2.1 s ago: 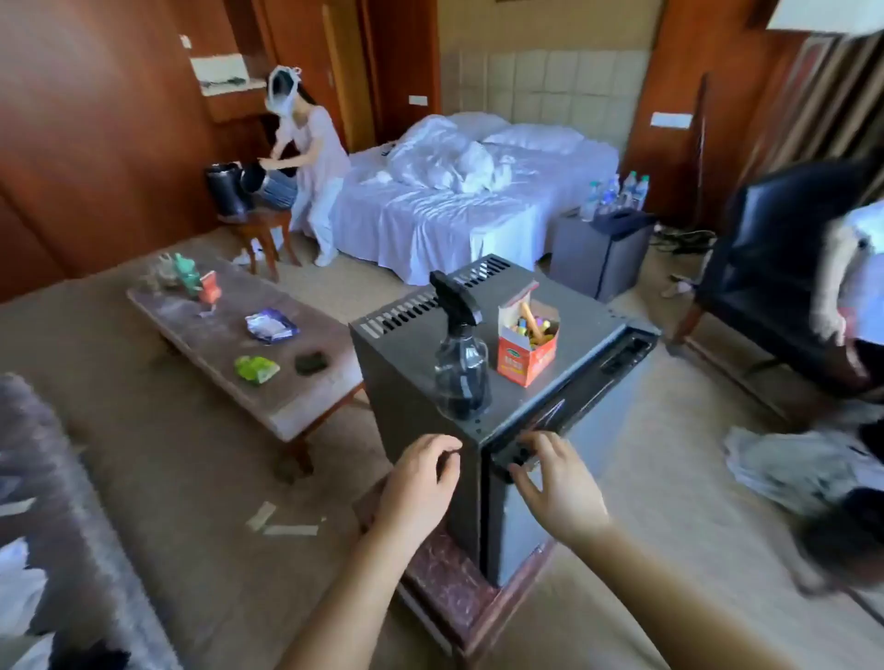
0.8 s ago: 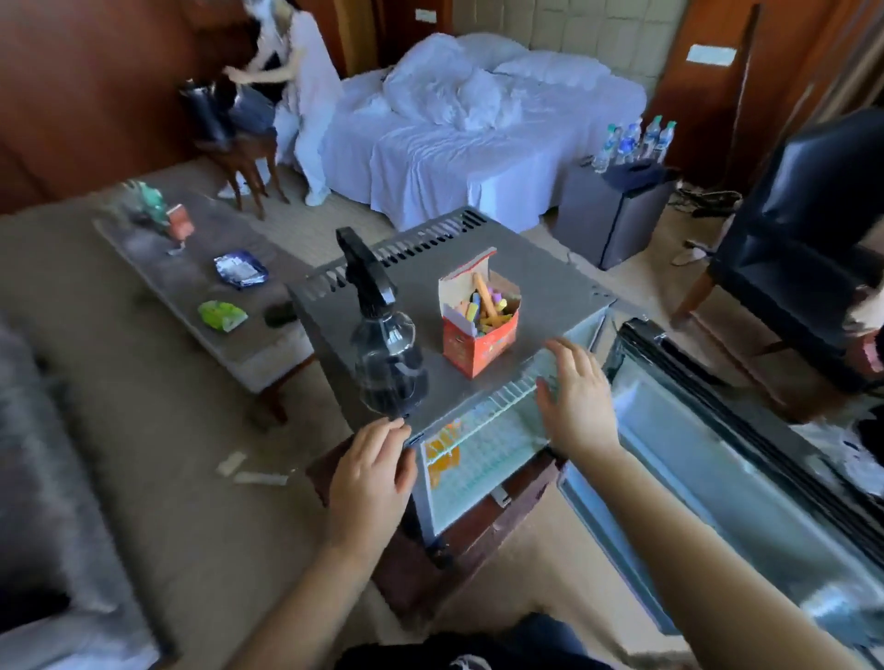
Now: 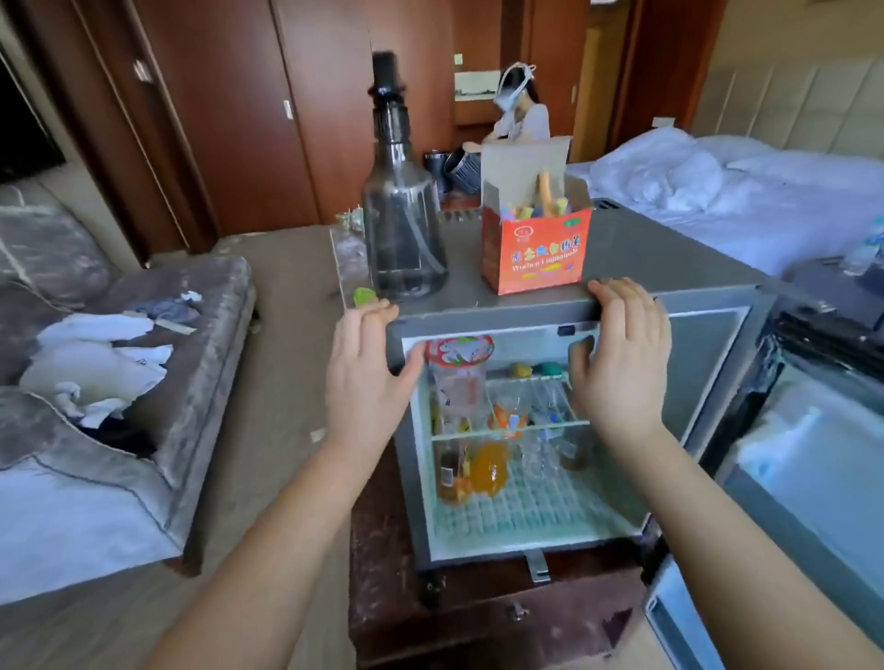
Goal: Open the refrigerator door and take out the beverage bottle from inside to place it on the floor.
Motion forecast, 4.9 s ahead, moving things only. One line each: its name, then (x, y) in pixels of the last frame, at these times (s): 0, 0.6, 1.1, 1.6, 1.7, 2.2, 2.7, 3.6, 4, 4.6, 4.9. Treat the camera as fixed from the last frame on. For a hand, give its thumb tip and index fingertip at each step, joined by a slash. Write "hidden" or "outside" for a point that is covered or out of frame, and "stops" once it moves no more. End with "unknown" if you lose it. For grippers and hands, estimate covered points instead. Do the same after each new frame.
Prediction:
plastic cup with red lid: (460, 376) (460, 376) (469, 457) (380, 564) (360, 544) (359, 441) (363, 428) (353, 428) stops
yellow-capped tea bottle: (450, 456) (450, 456) (450, 456) (450, 456) (450, 456) (461, 462) (464, 459) (369, 547) (372, 441) (387, 433) (383, 436)
orange soda bottle: (495, 442) (495, 442) (495, 442) (495, 442) (495, 442) (495, 442) (495, 442) (495, 442) (495, 442) (496, 434) (501, 480)
left hand: (413, 348)/(391, 317) (413, 351)/(396, 318) (415, 375)/(394, 308) (401, 587)/(367, 505) (380, 565)/(350, 498) (379, 452)/(350, 427) (383, 442)/(344, 411) (383, 525)/(371, 497) (393, 444)/(372, 425) (396, 439)/(381, 418) (372, 442)/(365, 431)
right hand: (591, 345)/(598, 290) (462, 388)/(505, 346) (455, 481)/(483, 426) (428, 567)/(438, 504) (449, 528)/(456, 497) (440, 472)/(467, 450) (438, 471)/(464, 463) (441, 562)/(463, 524) (488, 456)/(521, 440) (484, 454)/(508, 451) (493, 505)/(518, 500)

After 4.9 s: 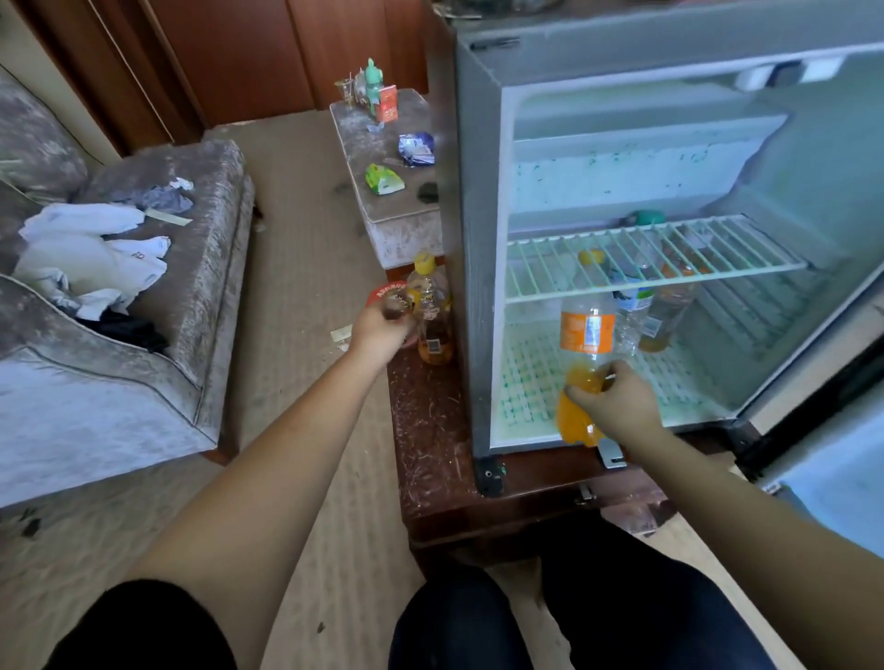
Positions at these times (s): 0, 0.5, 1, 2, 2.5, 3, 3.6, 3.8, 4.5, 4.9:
orange soda bottle: (587, 352) (478, 460) (382, 335) (388, 303) stops
green-capped water bottle: (633, 290) (633, 290) (627, 296) (636, 341) (508, 467) (414, 352) (436, 336) stops
white-capped orange-label bottle: (670, 297) (670, 297) (670, 297) (670, 297) (670, 297) (668, 296) (672, 291) (677, 305) (498, 444) (388, 443)
left hand: (415, 318)/(404, 305) (493, 454)/(483, 399) (407, 335)/(373, 319) (397, 348)/(379, 343) (529, 463)/(505, 398) (439, 357)/(404, 324) (436, 338)/(420, 331) (436, 338)/(423, 326) (508, 478)/(486, 392) (409, 453)/(379, 404)
right hand: (566, 385)/(595, 380) (463, 527)/(488, 492) (607, 327)/(650, 323) (607, 385)/(653, 370) (488, 535)/(503, 468) (637, 322)/(670, 326) (643, 312)/(682, 311) (645, 330)/(676, 336) (482, 500)/(513, 477) (484, 462)/(496, 435)

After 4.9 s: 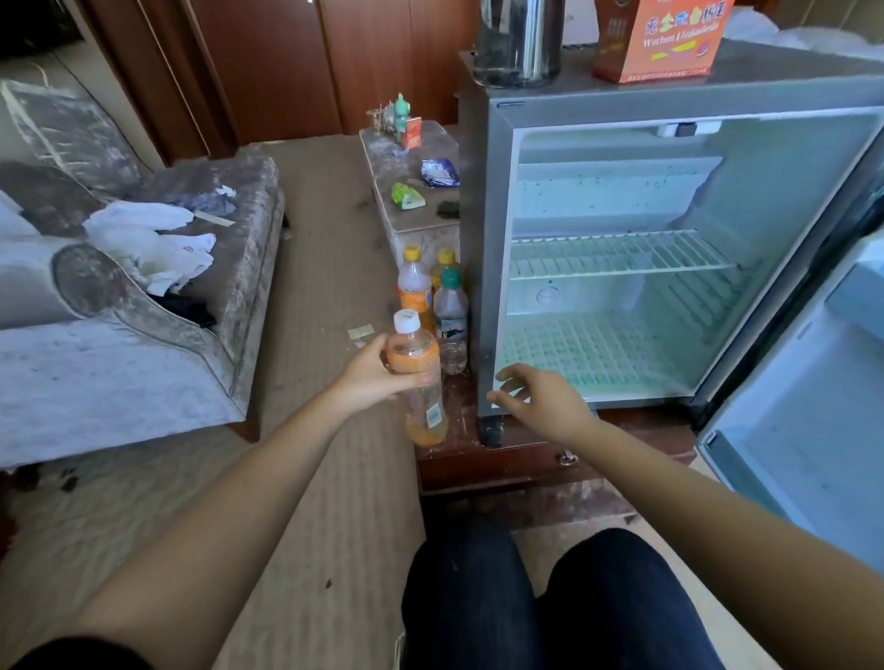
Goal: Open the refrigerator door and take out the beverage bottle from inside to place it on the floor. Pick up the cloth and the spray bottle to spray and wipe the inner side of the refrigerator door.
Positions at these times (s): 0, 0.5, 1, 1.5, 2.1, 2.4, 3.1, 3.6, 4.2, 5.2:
white-capped orange-label bottle: (417, 378) (421, 335) stops
dark green cloth: (447, 209) (447, 209) (447, 209) (447, 209) (447, 209) (447, 209) (447, 209) (451, 204) (382, 99) (269, 13)
left hand: (434, 381)/(412, 347) (439, 336)/(411, 322) (353, 365)/(350, 369) (71, 561)/(59, 594) (146, 260)/(144, 262) (237, 200)/(231, 191) (411, 150)/(409, 159) (422, 154)/(420, 163) (373, 101)/(382, 103) outside
right hand: (489, 393)/(498, 379) (520, 371)/(521, 372) (540, 447)/(538, 457) (340, 393)/(348, 412) (334, 253)/(332, 260) (368, 226)/(362, 227) (449, 189)/(451, 196) (457, 200)/(457, 205) (385, 89)/(385, 79) (278, 19)/outside

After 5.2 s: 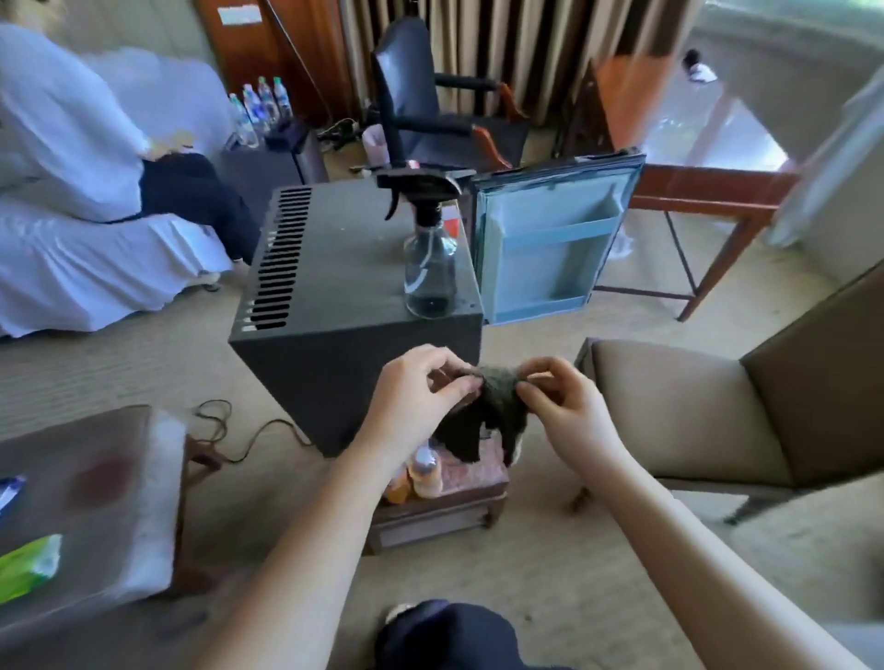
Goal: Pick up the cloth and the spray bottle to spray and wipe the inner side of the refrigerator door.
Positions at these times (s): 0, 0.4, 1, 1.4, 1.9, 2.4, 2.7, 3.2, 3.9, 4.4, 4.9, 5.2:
mini fridge door: (550, 242) (550, 242) (550, 242) (550, 242) (550, 242) (550, 242) (550, 242) (550, 242) (550, 242) (550, 242) (558, 211) (552, 205)
dark green cloth: (483, 410) (602, 344) (567, 261) (513, 235) (525, 271) (512, 267) (519, 298) (568, 315) (602, 297) (566, 292) (535, 263) (536, 256)
dark spray bottle: (428, 256) (428, 256) (428, 256) (428, 256) (428, 256) (428, 256) (428, 256) (471, 236) (609, 265) (610, 229) (592, 230) (597, 229)
left hand: (474, 386)/(470, 384) (569, 297)/(559, 303) (551, 214)/(551, 215) (493, 221)/(496, 219) (511, 269)/(518, 252) (522, 288)/(501, 288) (527, 304)/(525, 296) (534, 317)/(549, 283) (629, 287)/(600, 275) (560, 257)/(562, 247) (523, 236)/(525, 230) (527, 226)/(526, 221)
right hand: (519, 390)/(518, 382) (614, 308)/(616, 306) (572, 245)/(561, 236) (522, 231)/(522, 222) (514, 250)/(518, 237) (511, 230)/(507, 225) (497, 243)/(468, 224) (505, 264)/(458, 233) (627, 286)/(605, 265) (613, 246)/(605, 230) (591, 246)/(589, 221) (594, 242)/(591, 214)

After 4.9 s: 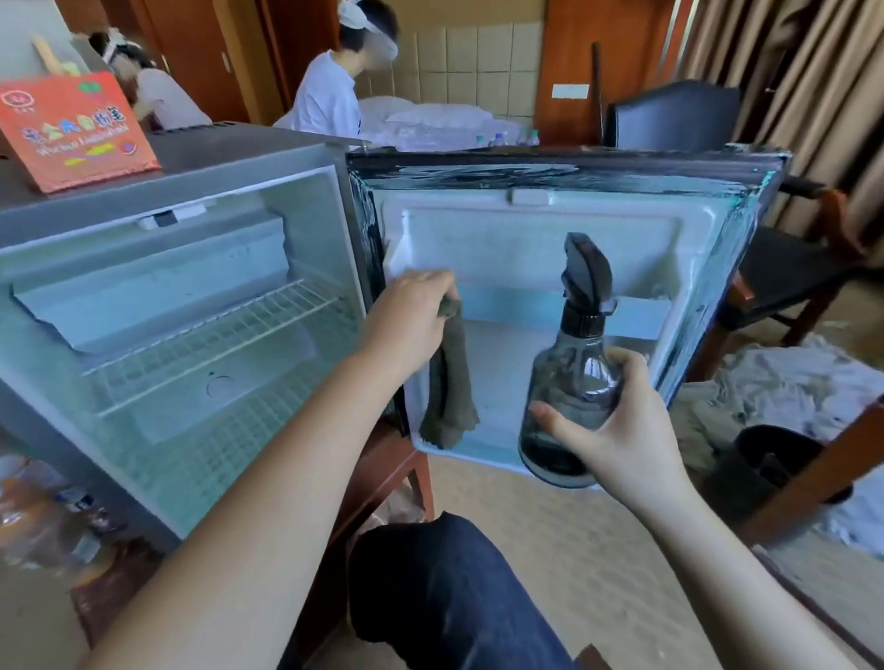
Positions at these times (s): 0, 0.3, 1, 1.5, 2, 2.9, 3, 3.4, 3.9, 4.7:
dark green cloth: (449, 380) (464, 369) (545, 518) (534, 515) (582, 458) (512, 489) (500, 494) (467, 398) (338, 426) (303, 550)
dark spray bottle: (573, 380) (590, 387) (619, 377) (592, 407) (688, 391) (675, 608) (669, 599) (610, 357) (437, 383) (420, 591)
left hand: (431, 308)/(445, 299) (454, 296)/(464, 288) (508, 394)/(552, 386) (619, 494)/(591, 424) (633, 467)/(621, 397) (493, 442)/(509, 447) (484, 431)/(494, 436) (458, 334)/(472, 331) (315, 348)/(323, 338) (289, 474)/(298, 469)
right hand: (531, 412)/(587, 359) (551, 409)/(605, 344) (569, 397)/(620, 335) (566, 392)/(594, 348) (696, 307)/(692, 296) (646, 550)/(654, 539) (637, 543)/(645, 533) (598, 298)/(604, 289) (409, 326)/(418, 318) (401, 534)/(420, 529)

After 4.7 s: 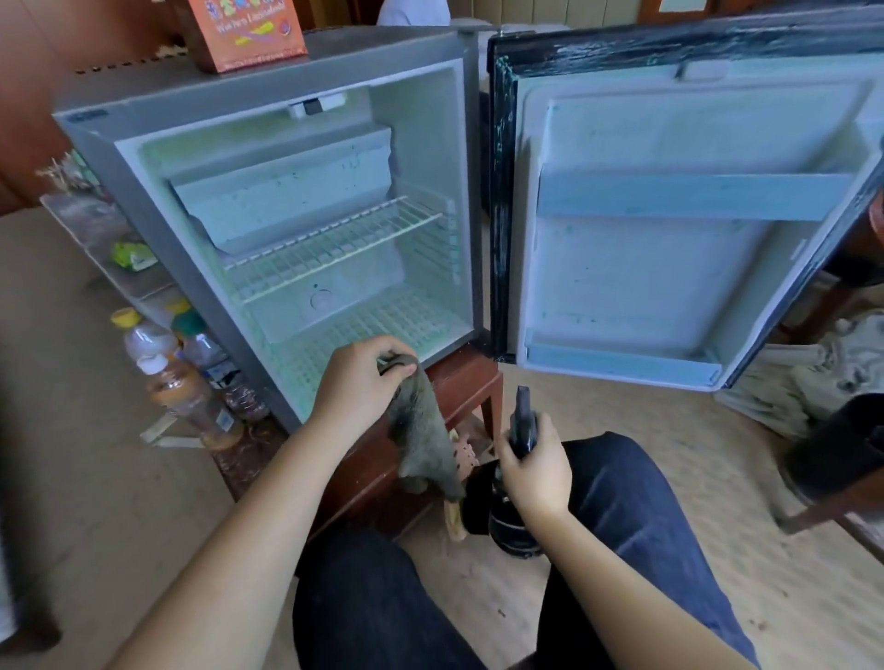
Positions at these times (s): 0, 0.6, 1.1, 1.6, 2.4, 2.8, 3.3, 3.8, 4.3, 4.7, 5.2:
dark green cloth: (421, 431) (544, 381) (556, 374) (514, 415) (155, 313) (223, 296) (213, 312) (224, 309) (207, 325) (215, 326) (216, 324)
dark spray bottle: (518, 486) (678, 438) (741, 400) (658, 519) (385, 348) (379, 309) (420, 300) (389, 422) (466, 379) (399, 447) (416, 407)
left hand: (409, 365)/(418, 361) (523, 324)/(531, 318) (556, 312)/(565, 304) (491, 352)/(500, 346) (138, 193)/(140, 193) (147, 181)/(143, 185) (171, 211)/(166, 211) (173, 216)/(168, 221) (171, 229)/(177, 228) (165, 232)/(177, 234) (168, 225)/(178, 227)
right hand: (500, 436)/(519, 434) (666, 390)/(679, 364) (741, 359)/(759, 342) (631, 474)/(644, 464) (350, 290)/(363, 290) (340, 268)/(345, 255) (397, 248)/(407, 244) (345, 387)/(346, 375) (441, 336)/(456, 327) (357, 405)/(364, 397) (380, 362)/(386, 350)

